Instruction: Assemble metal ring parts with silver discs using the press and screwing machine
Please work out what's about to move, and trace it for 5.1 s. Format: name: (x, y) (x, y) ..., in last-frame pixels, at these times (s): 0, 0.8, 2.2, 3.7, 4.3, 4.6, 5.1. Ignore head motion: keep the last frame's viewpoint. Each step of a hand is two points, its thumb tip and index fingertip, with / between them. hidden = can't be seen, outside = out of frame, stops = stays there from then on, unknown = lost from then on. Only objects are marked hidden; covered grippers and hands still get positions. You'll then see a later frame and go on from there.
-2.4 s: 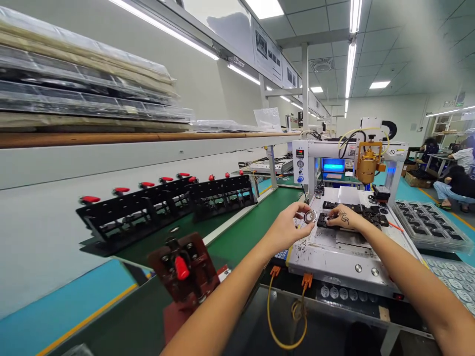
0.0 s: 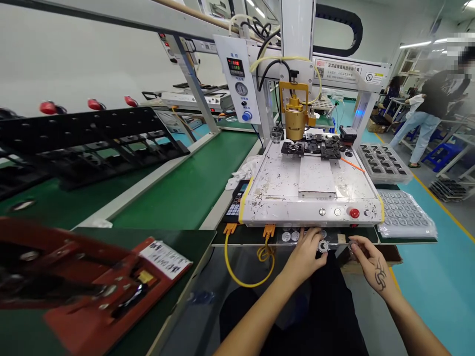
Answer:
metal ring part: (324, 246) (287, 255) (284, 257) (244, 251) (90, 298) (139, 262) (132, 238)
metal ring part: hidden hidden hidden hidden (158, 236) (158, 236) (146, 234)
silver disc: (350, 244) (306, 250) (286, 257) (255, 240) (207, 212) (207, 213) (189, 207)
red-handled press lever: hidden hidden hidden hidden (82, 130) (98, 130) (98, 130)
clear plastic sheet of discs: (304, 238) (289, 226) (289, 226) hidden hidden hidden hidden
left hand: (261, 257)/(264, 246) (228, 271)/(235, 258) (234, 284)/(239, 266) (147, 288)/(149, 285) unknown
right hand: (290, 250)/(286, 245) (255, 260)/(260, 269) (238, 275)/(247, 281) (210, 288)/(194, 272) (138, 280)/(133, 262) (137, 279)/(132, 268) (108, 281)/(103, 271)

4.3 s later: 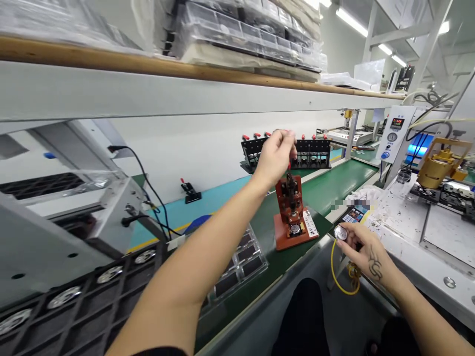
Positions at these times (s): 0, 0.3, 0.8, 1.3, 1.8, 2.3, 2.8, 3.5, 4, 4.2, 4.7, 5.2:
metal ring part: (341, 233) (330, 234) (305, 221) (274, 217) (244, 214) (242, 218) (242, 218) (242, 218) (242, 218) (242, 218) (242, 218) hidden
metal ring part: (197, 206) (197, 206) (197, 206) (197, 206) (197, 206) (197, 206) (197, 206) (197, 206) (215, 210) (246, 215) (438, 295) outside
metal ring part: (295, 229) (295, 229) (288, 223) (206, 217) outside (81, 241) (150, 234) (157, 236) (127, 269) (127, 269) hidden hidden
silver disc: (341, 233) (331, 235) (309, 221) (286, 215) (264, 209) (261, 208) hidden hidden hidden hidden hidden hidden
red-handled press lever: (288, 158) (284, 158) (284, 158) (284, 158) (284, 158) (274, 163) (258, 170) (260, 185) (287, 186) stops
left hand: (230, 140)/(228, 153) (210, 191)/(209, 197) (236, 239)/(234, 235) (167, 241)/(165, 232) outside outside (83, 286)/(81, 288) (101, 271)/(92, 278) (163, 227)/(155, 232) (184, 226)/(183, 227) (311, 261)/(321, 265) (355, 215)/(359, 201)
right hand: (278, 246)/(276, 234) (270, 246)/(268, 237) (251, 236)/(250, 229) unknown

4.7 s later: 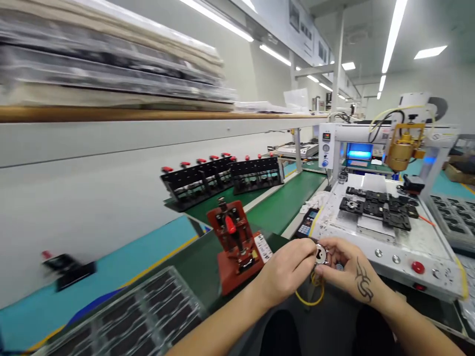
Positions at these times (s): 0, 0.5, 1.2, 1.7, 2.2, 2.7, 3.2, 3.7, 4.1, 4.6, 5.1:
metal ring part: (352, 205) (362, 210) (362, 198) (314, 227) (311, 263) (385, 321) (380, 324) (384, 312) (374, 307) (337, 288) (331, 288)
metal ring part: (321, 254) (422, 247) (385, 216) (360, 211) (347, 194) (347, 194) (347, 194) (347, 194) (347, 194) hidden hidden
silver disc: hidden hidden hidden hidden hidden hidden hidden (435, 339) (417, 325) (372, 308) (357, 303)
clear plastic sheet of discs: hidden (370, 291) (370, 291) (370, 291) (370, 291) (372, 296) (364, 296) (369, 295) (346, 270) stops
left hand: (250, 265)/(259, 264) (290, 210)/(291, 197) (288, 202)/(286, 194) (255, 230)/(255, 219) (260, 256)/(258, 244) (299, 308)/(305, 295) (299, 315)/(304, 301) (303, 303)/(307, 292) (305, 305)/(303, 288) (282, 285)/(287, 283) (281, 291)/(288, 286)
right hand: (253, 273)/(253, 252) (329, 246)/(333, 235) (300, 215)/(303, 209) (286, 209)/(289, 209) (378, 251)/(384, 251) (327, 295)/(322, 293) (315, 297)/(309, 288) (340, 315)/(337, 315) (327, 295)/(328, 295) (307, 292)/(311, 307) (302, 294)/(308, 312)

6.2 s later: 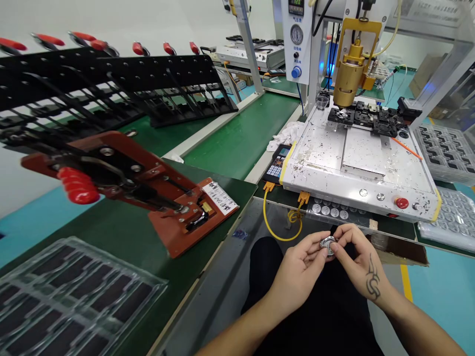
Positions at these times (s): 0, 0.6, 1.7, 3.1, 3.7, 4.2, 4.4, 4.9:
metal ring part: hidden hidden hidden (160, 211) outside outside outside hidden
metal ring part: (328, 245) (322, 236) (288, 222) (141, 201) hidden hidden hidden hidden
silver disc: hidden hidden hidden (185, 200) outside outside outside hidden
silver disc: (330, 246) (320, 234) (291, 195) (219, 174) (194, 171) hidden hidden hidden
red-handled press lever: (78, 186) (78, 186) (190, 159) (154, 69) (154, 69) (11, 104) (37, 129) (79, 192)
left hand: (268, 254)/(270, 240) (260, 245)/(255, 234) (82, 193)/(92, 216) (77, 275)/(81, 260) unknown
right hand: (273, 246)/(278, 256) (263, 236)/(265, 239) (239, 236)/(231, 217) (145, 223)/(136, 216) (124, 159)/(144, 173) outside (15, 215)/outside (127, 251)/(91, 223)

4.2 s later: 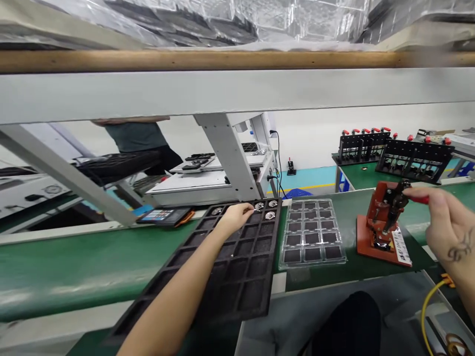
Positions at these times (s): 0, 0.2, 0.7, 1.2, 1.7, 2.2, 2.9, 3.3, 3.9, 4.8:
metal ring part: (251, 210) (256, 216) (232, 238) stops
red-handled press lever: (419, 197) (405, 203) (441, 251) stops
left hand: (195, 216)/(194, 218) (199, 223)/(195, 227) (320, 280)/(320, 278) outside outside outside outside outside outside outside
right hand: (371, 199)/(346, 201) (355, 224)/(337, 220) (361, 274)/(365, 246) outside outside outside unknown

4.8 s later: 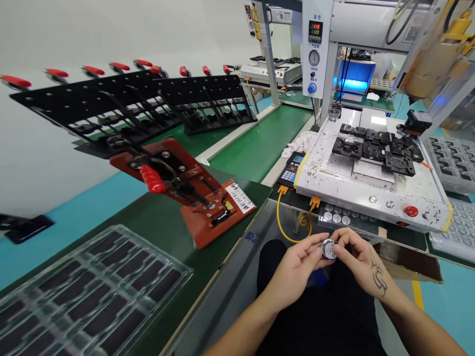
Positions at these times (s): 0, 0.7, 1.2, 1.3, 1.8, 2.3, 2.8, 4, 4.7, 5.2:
metal ring part: hidden hidden hidden hidden hidden hidden hidden (228, 182) outside outside
metal ring part: (329, 249) (326, 250) (326, 247) (325, 246) (316, 238) (300, 243) (292, 225) (221, 181) (97, 214) (97, 214)
silver disc: hidden hidden hidden hidden hidden hidden hidden (228, 182) outside outside
silver disc: (330, 250) (330, 251) (327, 247) (326, 244) (318, 234) (305, 227) (295, 198) (248, 172) (211, 176) (211, 176)
red-handled press lever: (152, 179) (152, 179) (152, 179) (152, 179) (152, 179) (152, 179) (219, 157) (198, 93) (198, 93) (161, 92)
left hand: (264, 252)/(269, 239) (267, 256)/(272, 242) (264, 259)/(267, 234) (262, 255)/(263, 228) (258, 249)/(255, 246) (248, 253)/(247, 246) (145, 188)/(112, 217) (158, 228)/(154, 226) unknown
right hand: (272, 249)/(276, 258) (272, 251)/(277, 261) (267, 255)/(264, 246) (266, 252)/(261, 248) (259, 245)/(262, 245) (252, 257)/(241, 242) (243, 234)/(238, 217) (180, 215)/(177, 206) (158, 196)/(168, 194) outside

